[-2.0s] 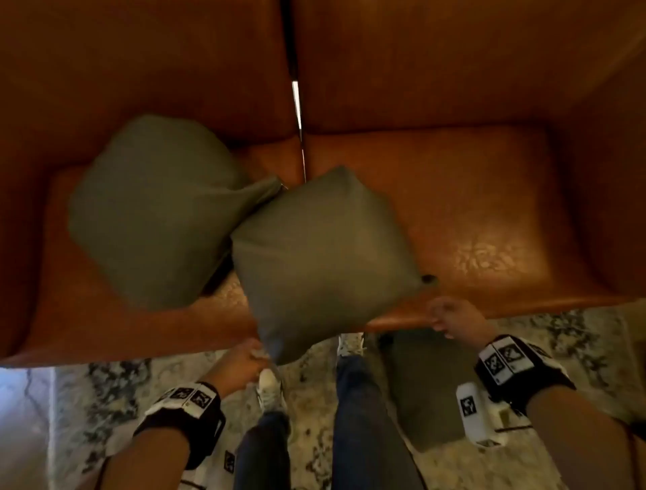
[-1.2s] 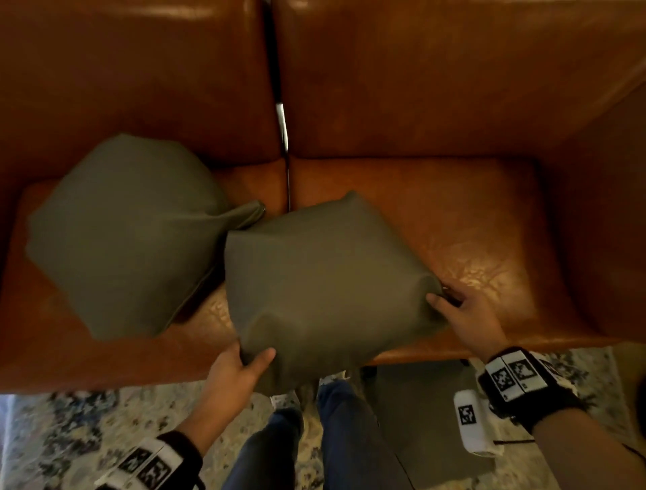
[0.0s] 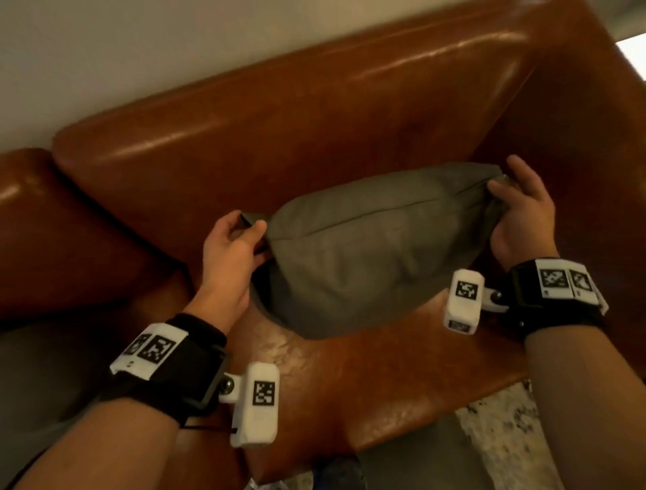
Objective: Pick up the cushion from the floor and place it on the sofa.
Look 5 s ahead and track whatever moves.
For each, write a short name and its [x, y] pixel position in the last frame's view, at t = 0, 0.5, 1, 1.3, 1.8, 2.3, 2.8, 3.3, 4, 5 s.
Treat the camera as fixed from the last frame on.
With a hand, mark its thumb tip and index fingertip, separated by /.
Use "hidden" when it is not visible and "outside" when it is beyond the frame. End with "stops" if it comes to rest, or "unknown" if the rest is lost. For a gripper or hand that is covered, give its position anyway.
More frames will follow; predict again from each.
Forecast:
olive green cushion: [373, 248] [372, 238] [396, 219] stops
olive green cushion: [45, 389] [45, 389] [45, 389] [45, 389] [78, 391] [55, 414] outside outside stops
left hand: [261, 223]/[245, 211] [270, 200]/[248, 183] [218, 327]/[225, 323] [131, 448]/[139, 446] outside outside outside outside outside outside
right hand: [488, 187]/[507, 160] [478, 152]/[495, 139] [411, 311]/[401, 315] [265, 393]/[267, 401] [106, 392]/[155, 359] [23, 435]/[54, 414] outside outside outside outside

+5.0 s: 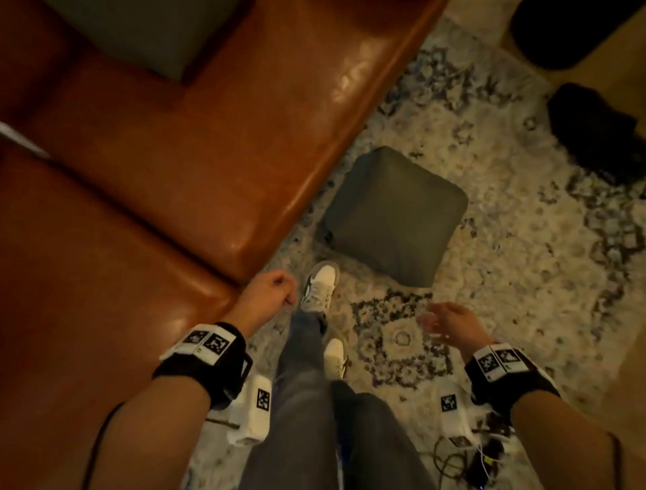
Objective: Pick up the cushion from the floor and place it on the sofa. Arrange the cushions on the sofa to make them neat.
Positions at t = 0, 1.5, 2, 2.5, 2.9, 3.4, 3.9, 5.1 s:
olive green cushion: [394, 215] [466, 207] [412, 215] [37, 194] outside outside outside outside
left hand: [289, 287]/[296, 293] [403, 179]/[392, 189] [256, 269]/[269, 276] outside outside outside outside outside
right hand: [430, 307]/[423, 312] [532, 242]/[512, 250] [559, 193]/[525, 207] [230, 111]/[222, 80] [76, 68]/[36, 32] [10, 45]/outside [26, 53]/outside outside

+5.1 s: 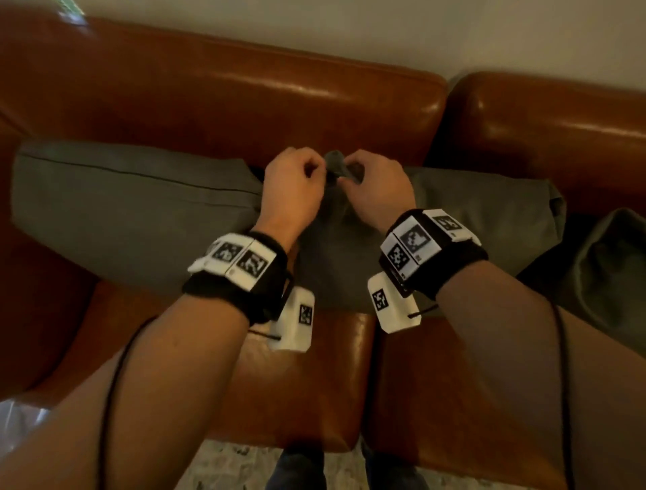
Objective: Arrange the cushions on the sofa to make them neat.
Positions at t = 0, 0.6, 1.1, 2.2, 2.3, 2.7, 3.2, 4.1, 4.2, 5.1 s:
olive green cushion: [424, 232] [417, 243] [407, 241] [414, 238] [414, 238] [416, 242] [415, 246] [413, 243] [412, 245] [420, 241]
left hand: [318, 163]/[323, 161] [326, 177]/[324, 177] [307, 164]/[310, 166] [324, 164]/[321, 176] [319, 156]/[317, 167] [317, 149]/[317, 173] [317, 147]/[308, 165] [317, 172]/[303, 185] [313, 173]/[308, 192] [316, 157]/[283, 147]
right hand: [339, 174]/[343, 161] [336, 179]/[344, 167] [348, 158]/[358, 164] [345, 158]/[357, 177] [343, 157]/[352, 174] [329, 159]/[304, 142] [322, 152]/[318, 160] [324, 144]/[326, 167] [324, 142]/[324, 162] [376, 208]/[391, 175]

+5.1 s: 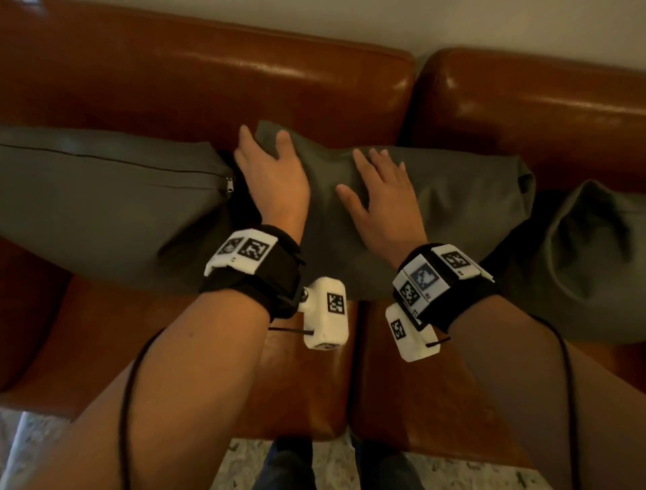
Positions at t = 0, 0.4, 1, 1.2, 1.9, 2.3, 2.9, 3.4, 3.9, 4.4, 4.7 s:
olive green cushion: [389, 217] [385, 219] [387, 211] [398, 208] [413, 211] [409, 211] [416, 209] [418, 207] [409, 208] [405, 209] [396, 215]
left hand: [277, 132]/[246, 124] [358, 178]/[342, 150] [525, 194]/[506, 183] [526, 191]/[521, 180] [511, 167]/[507, 179] [522, 167]/[520, 172] [522, 159]/[519, 170] [534, 173]/[506, 173] [524, 171]/[506, 177] [496, 179]/[481, 170] [477, 189]/[461, 162]
right hand: [342, 184]/[358, 151] [445, 194]/[455, 168] [526, 201]/[539, 206] [532, 202]/[533, 209] [532, 181]/[528, 177] [546, 167]/[529, 176] [556, 181]/[546, 188] [555, 179]/[561, 192] [551, 194]/[543, 197] [553, 187]/[537, 198] [584, 176]/[595, 169]

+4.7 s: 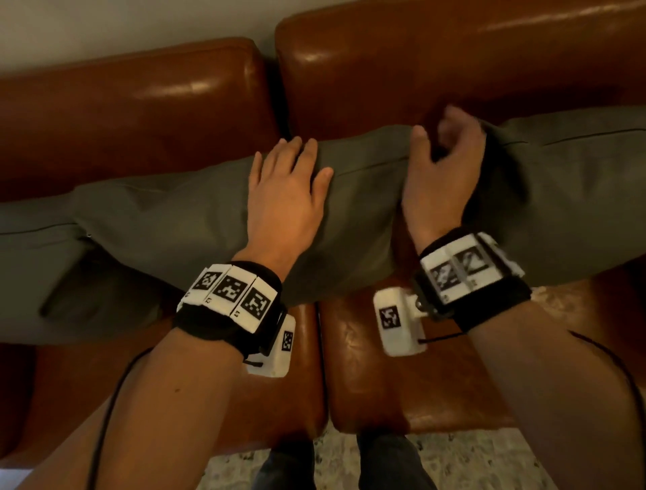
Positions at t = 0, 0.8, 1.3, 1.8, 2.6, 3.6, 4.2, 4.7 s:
olive green cushion: [252, 217] [260, 225] [264, 227] [226, 227] [292, 182] [260, 212] [255, 208] [263, 199]
left hand: [323, 168]/[310, 141] [107, 200]/[82, 189] [294, 210]/[264, 148] [316, 161]/[303, 93] [122, 201]/[129, 189] [176, 248]/[182, 244] [351, 162]/[350, 162] [402, 156]/[400, 135]
right hand: [422, 124]/[441, 110] [398, 147]/[434, 132] [412, 163]/[399, 186] [455, 238]/[440, 233] [424, 228]/[419, 221] [283, 195]/[288, 192] [414, 163]/[418, 159] [409, 158]/[411, 158]

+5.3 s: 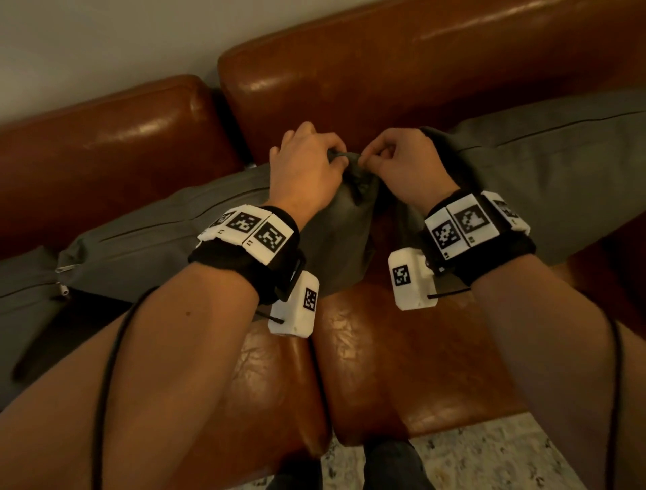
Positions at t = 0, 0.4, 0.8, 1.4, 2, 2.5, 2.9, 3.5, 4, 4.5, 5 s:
olive green cushion: [227, 232] [223, 234] [222, 235] [219, 238] [218, 241] [216, 240] [219, 238] [231, 250] [244, 254] [218, 266] [194, 279]
left hand: [346, 152]/[345, 145] [359, 167]/[360, 150] [354, 148]/[355, 151] [354, 142]/[358, 148] [329, 141]/[339, 145] [334, 142]/[340, 150] [317, 159]/[310, 139] [296, 212]/[275, 173] [183, 252]/[158, 218] [77, 264]/[68, 259] [73, 264]/[72, 274]
right hand: [362, 157]/[364, 156] [367, 178]/[372, 173] [376, 176]/[374, 172] [377, 173]/[368, 175] [356, 154]/[353, 168] [341, 154]/[346, 178] [352, 141]/[350, 162] [350, 153]/[387, 129] [257, 202]/[274, 172] [69, 248]/[63, 230] [64, 239]/[94, 234]

